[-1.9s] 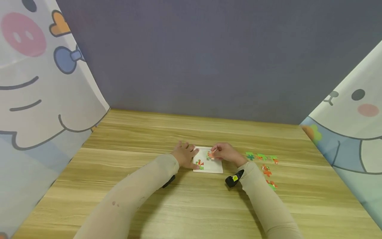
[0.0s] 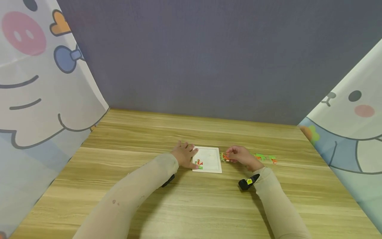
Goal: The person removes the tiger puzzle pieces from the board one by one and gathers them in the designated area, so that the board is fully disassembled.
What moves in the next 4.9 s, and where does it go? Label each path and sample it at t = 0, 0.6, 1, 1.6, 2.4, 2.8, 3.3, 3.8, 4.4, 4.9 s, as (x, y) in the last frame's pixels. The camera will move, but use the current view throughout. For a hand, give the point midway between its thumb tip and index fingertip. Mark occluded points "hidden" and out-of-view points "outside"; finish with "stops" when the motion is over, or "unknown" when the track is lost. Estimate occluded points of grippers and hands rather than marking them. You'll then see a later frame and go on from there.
orange and white tiger puzzle piece: (225, 157) (233, 158) (240, 158) (254, 160) (269, 163) (276, 167) (278, 169) (278, 172) stops
right hand: (227, 157) (235, 158) (243, 157) (257, 159) (274, 163) (282, 166) (284, 169) (284, 172) (284, 171) (262, 160)

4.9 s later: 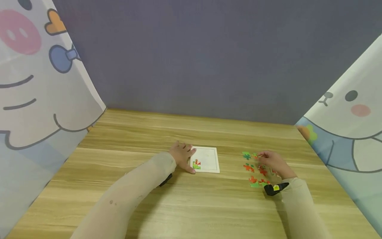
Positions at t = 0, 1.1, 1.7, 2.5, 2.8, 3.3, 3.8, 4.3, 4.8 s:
green and orange corner puzzle piece: (196, 165) (196, 165) (196, 165) (196, 165) (196, 165) (196, 165) (196, 165) (200, 163) (226, 161)
right hand: (260, 159) (222, 163) (207, 164) (199, 168) (199, 169) (198, 165) (197, 165) (202, 161) (227, 158)

